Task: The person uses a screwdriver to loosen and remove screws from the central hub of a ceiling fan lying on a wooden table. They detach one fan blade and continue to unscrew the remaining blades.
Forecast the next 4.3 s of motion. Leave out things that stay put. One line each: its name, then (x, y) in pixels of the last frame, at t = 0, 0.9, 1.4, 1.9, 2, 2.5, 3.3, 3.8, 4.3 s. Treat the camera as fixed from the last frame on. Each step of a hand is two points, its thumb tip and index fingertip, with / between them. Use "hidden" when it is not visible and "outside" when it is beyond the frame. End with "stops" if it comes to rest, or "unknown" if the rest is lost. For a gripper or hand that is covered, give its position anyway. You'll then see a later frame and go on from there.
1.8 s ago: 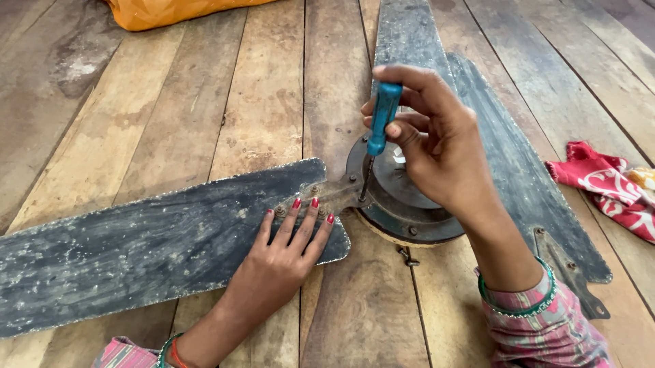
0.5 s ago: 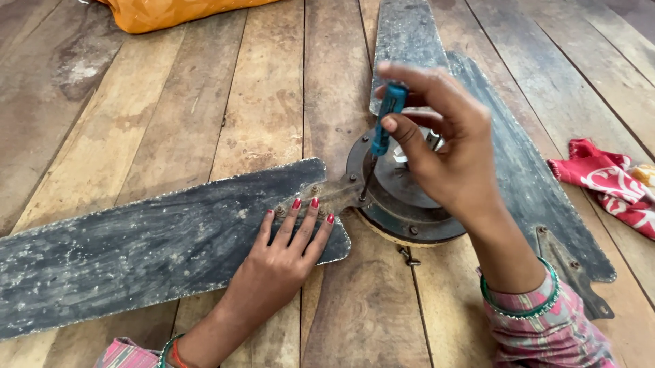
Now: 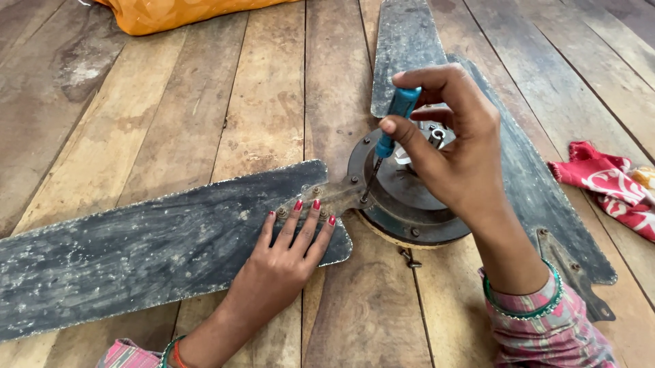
right hand: (379, 118)/(394, 78) (385, 128)/(387, 89) (396, 118)/(391, 92) (376, 127)/(396, 94) (377, 122)/(400, 92) (395, 138)/(391, 95) (380, 121)/(392, 77) (388, 124)/(394, 93) (387, 117)/(393, 88)

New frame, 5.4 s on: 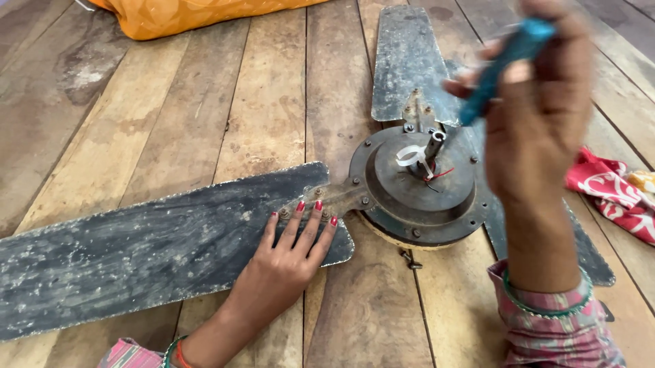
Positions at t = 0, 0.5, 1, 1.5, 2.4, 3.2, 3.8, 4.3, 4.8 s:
blue-handled screwdriver: (477, 104) (425, 186) (436, 179) (427, 179) (420, 177) (425, 172) (422, 177) (429, 177) (421, 179)
right hand: (505, 59)/(523, 11) (358, 212)/(360, 187) (358, 207)/(373, 190) (363, 208)/(370, 184) (375, 202)/(360, 189) (379, 196)/(360, 191) (382, 191)/(368, 187) (376, 201)/(370, 184) (381, 201)/(356, 194)

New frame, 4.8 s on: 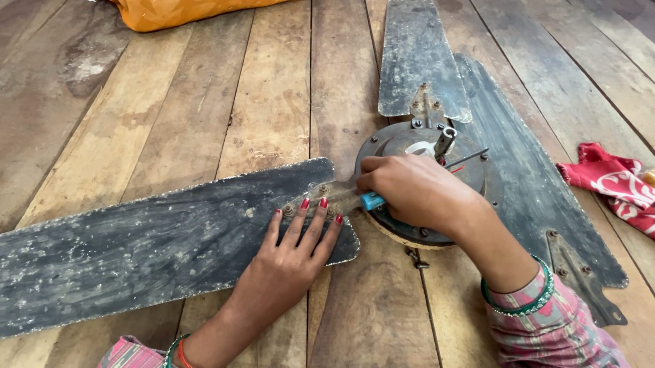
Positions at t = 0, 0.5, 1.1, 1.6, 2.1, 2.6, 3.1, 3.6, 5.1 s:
blue-handled screwdriver: (426, 177) (430, 176) (433, 176) (427, 171) (433, 174) (433, 174) (425, 178) (434, 184) (449, 244)
right hand: (384, 198)/(360, 190) (378, 194)/(368, 183) (379, 201)/(366, 182) (385, 192)/(361, 188) (381, 195)/(364, 179) (381, 201)/(362, 183) (377, 195)/(373, 186) (373, 211)/(379, 184) (402, 273)/(403, 269)

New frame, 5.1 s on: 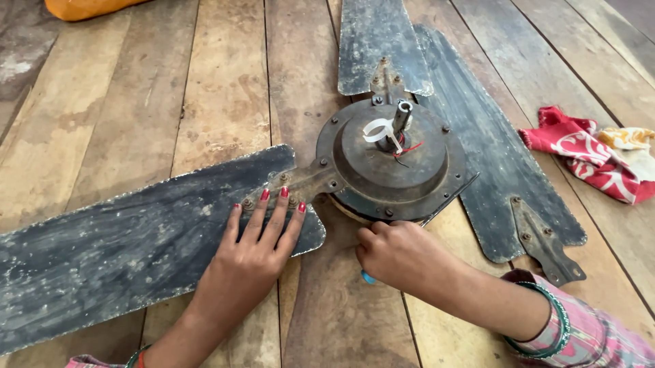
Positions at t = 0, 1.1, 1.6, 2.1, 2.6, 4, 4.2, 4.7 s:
blue-handled screwdriver: (423, 225) (439, 132) (410, 110) (373, 116) (353, 113) (331, 104) (336, 105) (347, 102)
small dark metal screw: (323, 162) (323, 162) (323, 162) (323, 162) (326, 171) (332, 172) stops
left hand: (279, 244)/(298, 207) (285, 243)/(303, 208) (287, 245)/(305, 209) (288, 247)/(306, 212) (291, 249)/(306, 210) stops
right hand: (379, 258)/(380, 255) (409, 93)/(416, 106) (451, 23)/(416, 74) (401, 30)/(381, 74) (371, 24)/(357, 81) (342, 36)/(309, 46) (347, 48)/(311, 36) (352, 43)/(331, 22)

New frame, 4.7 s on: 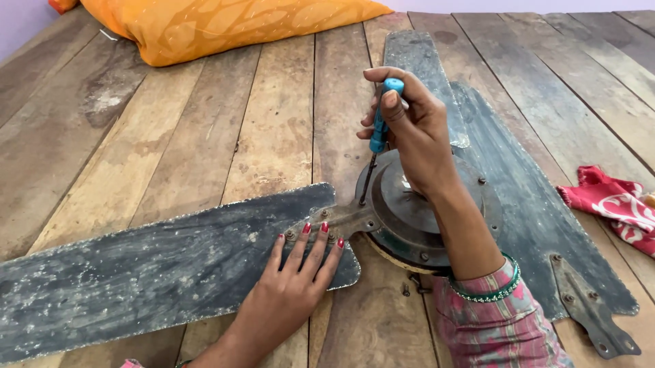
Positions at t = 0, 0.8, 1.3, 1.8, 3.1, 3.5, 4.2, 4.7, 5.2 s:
right hand: (385, 95)/(367, 76) (386, 93)/(378, 65) (384, 111)/(389, 77) (369, 112)/(372, 70) (365, 122)/(371, 75) (368, 122)/(365, 76) (384, 111)/(378, 76) (360, 107)/(376, 75) (383, 100)/(389, 74)

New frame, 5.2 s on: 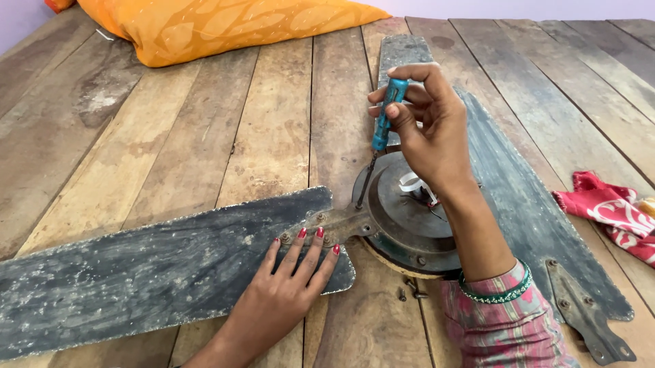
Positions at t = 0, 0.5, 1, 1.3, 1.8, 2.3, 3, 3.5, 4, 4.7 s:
blue-handled screwdriver: (380, 143) (376, 144) (376, 144) (371, 146) (374, 146) (365, 144) (373, 146) (380, 145) stops
right hand: (384, 103)/(390, 78) (379, 111)/(380, 81) (379, 112)/(381, 82) (377, 111)/(374, 84) (375, 108)/(383, 82) (361, 116)/(367, 83) (379, 111)/(381, 89) (393, 104)/(395, 80) (390, 106)/(393, 89) (394, 95)/(396, 71)

